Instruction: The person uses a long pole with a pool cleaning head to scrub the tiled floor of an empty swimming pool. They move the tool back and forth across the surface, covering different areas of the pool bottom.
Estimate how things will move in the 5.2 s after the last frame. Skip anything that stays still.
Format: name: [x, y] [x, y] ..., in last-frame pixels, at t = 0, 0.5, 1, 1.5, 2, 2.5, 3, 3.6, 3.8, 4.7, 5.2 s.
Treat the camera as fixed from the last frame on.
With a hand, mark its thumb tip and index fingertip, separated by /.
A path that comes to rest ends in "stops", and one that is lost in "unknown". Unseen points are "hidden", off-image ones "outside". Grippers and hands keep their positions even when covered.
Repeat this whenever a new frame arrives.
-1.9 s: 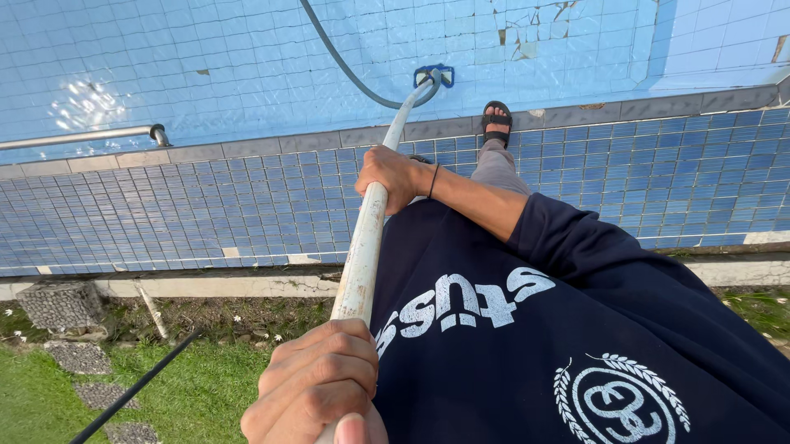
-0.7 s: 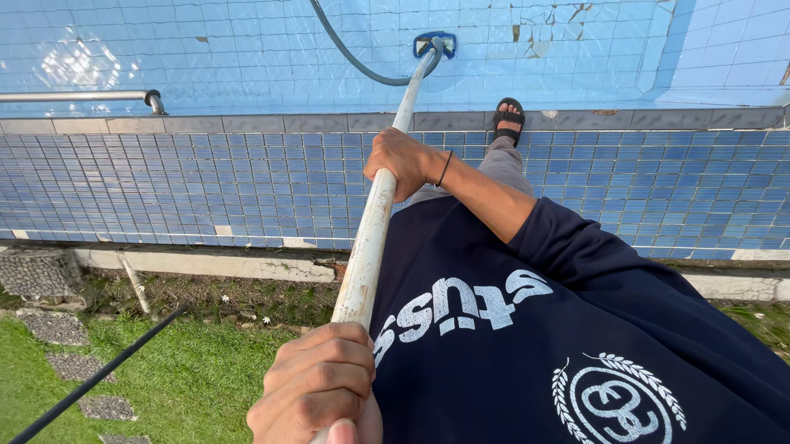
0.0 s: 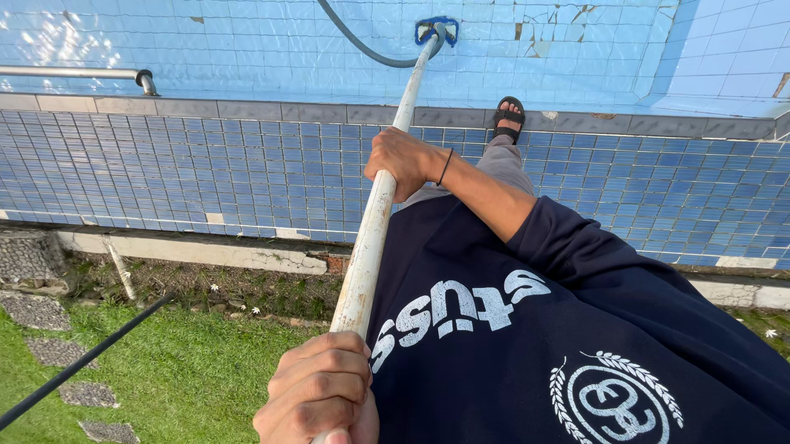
long white pool cleaning pole with blue vacuum head: [374, 224] [380, 220] [387, 218] [380, 215] [384, 217] [398, 208] [398, 192] [401, 166] [407, 152] [402, 163] [399, 157]
left hand: [333, 427]/[349, 407] [362, 384]/[362, 374] [382, 365]/[377, 362] [360, 386]/[363, 375] [370, 358]/[371, 351] [404, 304]/[399, 306] [404, 270]/[401, 278] [409, 217]/[404, 225] [415, 198]/[411, 206] [426, 258]/[410, 268] [426, 397]/[415, 411]
right hand: [385, 197]/[397, 181] [393, 182]/[401, 170] [399, 182]/[406, 168] [398, 178]/[404, 164] [401, 171]/[406, 158] [400, 164]/[410, 149] [377, 126]/[391, 124] [384, 110]/[394, 96] [383, 112]/[397, 93] [382, 121]/[409, 118] [383, 102]/[412, 97]

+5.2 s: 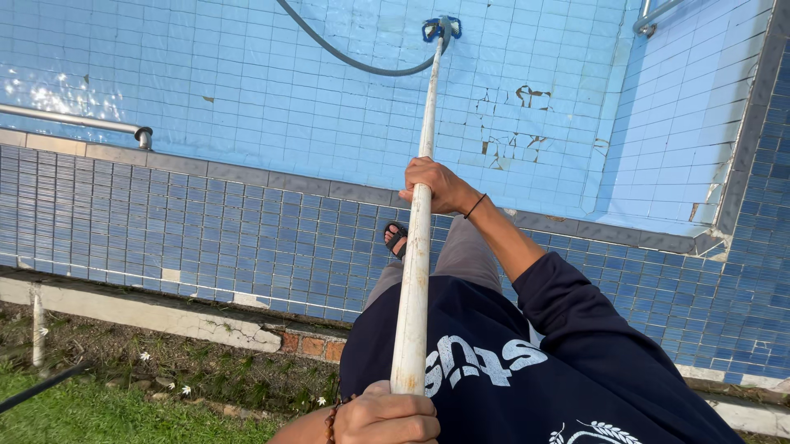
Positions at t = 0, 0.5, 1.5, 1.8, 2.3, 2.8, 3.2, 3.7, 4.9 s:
long white pool cleaning pole with blue vacuum head: [418, 234] [415, 238] [430, 205] [456, 176] [469, 143] [462, 136] [459, 62] [409, 110] [393, 95]
left hand: [440, 417]/[430, 429] [425, 403]/[416, 396] [481, 353]/[451, 342] [526, 350]/[486, 337] [527, 288]/[507, 286] [515, 228]/[482, 239] [490, 157]/[457, 176] [445, 220]/[408, 213] [389, 256]/[367, 272]
right hand: [400, 196]/[422, 195] [398, 205]/[406, 185] [397, 188]/[425, 191] [417, 151]/[445, 159] [429, 106]/[453, 114] [427, 99]/[446, 100] [407, 137]/[432, 140] [378, 100]/[404, 113] [376, 56]/[399, 63]

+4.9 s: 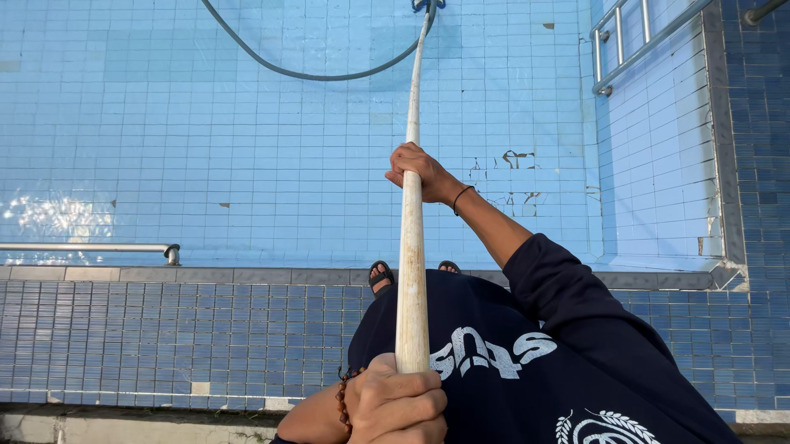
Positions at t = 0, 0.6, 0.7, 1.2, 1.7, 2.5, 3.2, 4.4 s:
long white pool cleaning pole with blue vacuum head: [412, 222] [404, 216] [404, 215] [404, 213] [409, 191] [425, 211] [453, 141] [506, 173]
left hand: [446, 396]/[426, 414] [439, 391]/[413, 352] [439, 374]/[412, 340] [428, 267]/[415, 277] [437, 219]/[419, 242] [482, 388]/[459, 397] [500, 279]/[474, 305] outside
right hand: [385, 179]/[406, 180] [383, 187]/[397, 179] [382, 189]/[396, 180] [382, 195]/[394, 180] [382, 172]/[402, 175] [395, 154]/[414, 156] [404, 225]/[435, 221] [435, 131]/[470, 146]

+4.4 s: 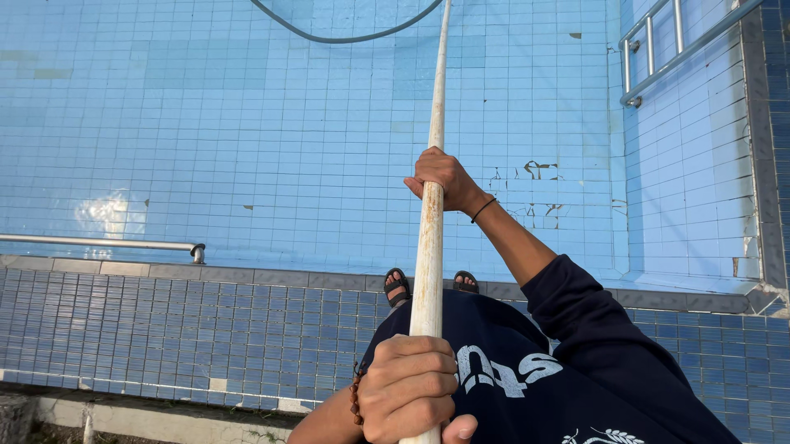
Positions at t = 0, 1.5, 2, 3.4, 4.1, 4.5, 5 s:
long white pool cleaning pole with blue vacuum head: [431, 222] [431, 203] [431, 290] [431, 298] [429, 294] [447, 288] [459, 269]
left hand: [475, 410]/[447, 406] [457, 360]/[441, 362] [447, 317]/[437, 327] [442, 413]/[435, 400] [446, 377]/[436, 377] [474, 353]/[449, 358] [496, 337]/[469, 336]
right hand: [405, 180]/[431, 191] [405, 166]/[423, 160] [411, 261]/[425, 261] [418, 215]/[424, 213] [409, 229]/[419, 228] [449, 229]/[445, 211] [442, 226]/[445, 212]

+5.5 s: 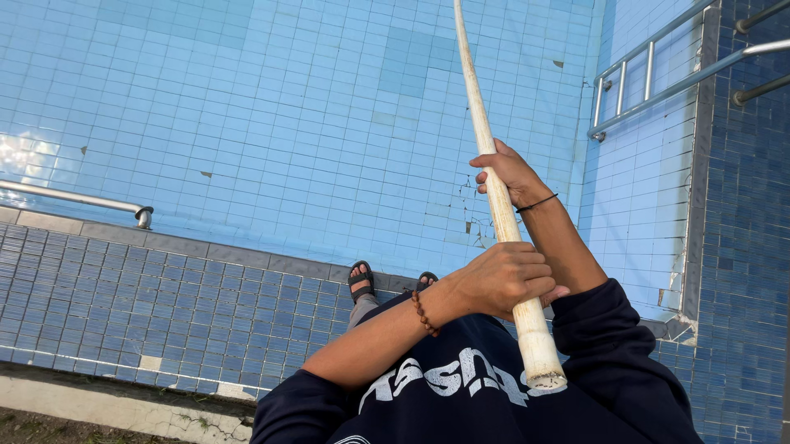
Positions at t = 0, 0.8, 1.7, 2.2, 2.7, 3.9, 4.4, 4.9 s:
long white pool cleaning pole with blue vacuum head: [500, 203] [578, 155] [554, 108] [530, 99] [525, 113] [408, 228] [383, 279] [282, 329]
left hand: [565, 294]/[529, 293] [662, 250]/[636, 247] [592, 146]/[584, 145] [557, 147]/[545, 146] [548, 189]/[535, 192] [445, 371]/[428, 370] outside outside
right hand: [472, 162]/[477, 144] [545, 139]/[552, 112] [530, 76]/[529, 74] [529, 92]/[513, 75] [508, 140]/[502, 105] [398, 206]/[400, 180] [370, 221]/[377, 217] [295, 213]/[324, 227]

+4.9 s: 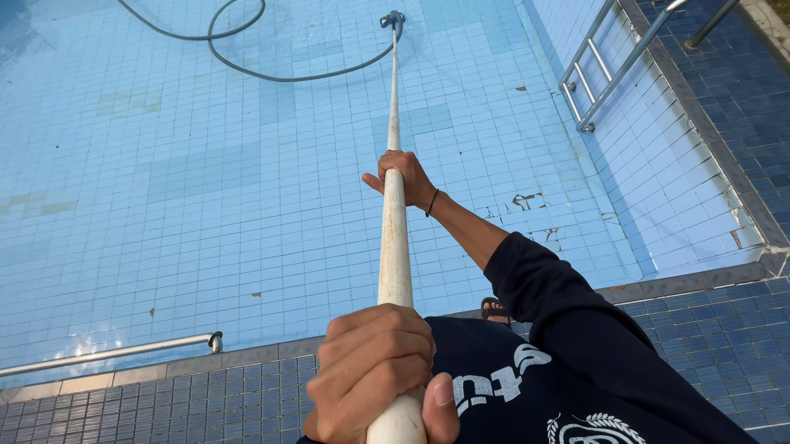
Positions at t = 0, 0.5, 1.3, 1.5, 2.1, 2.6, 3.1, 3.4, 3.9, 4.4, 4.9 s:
long white pool cleaning pole with blue vacuum head: [394, 222] [385, 219] [400, 181] [400, 183] [397, 230] [394, 251] [394, 256] [392, 254] [388, 270] [384, 225] [388, 259]
left hand: [455, 360]/[426, 382] [412, 320]/[403, 345] [427, 257]/[416, 275] [438, 270]/[427, 283] [445, 394]/[421, 415] [435, 443]/outside [430, 434]/outside [434, 400]/[417, 412] [407, 320]/[402, 332] [410, 306]/[406, 320] [418, 390]/[403, 403]
right hand: [362, 179]/[390, 186] [351, 195]/[382, 206] [355, 239]/[389, 248] [362, 247]/[395, 248] [376, 214]/[399, 213] [372, 208]/[395, 210] [370, 226]/[393, 233] [368, 238]/[392, 247] [361, 262]/[388, 274] [358, 283]/[386, 287] [370, 242]/[392, 239]

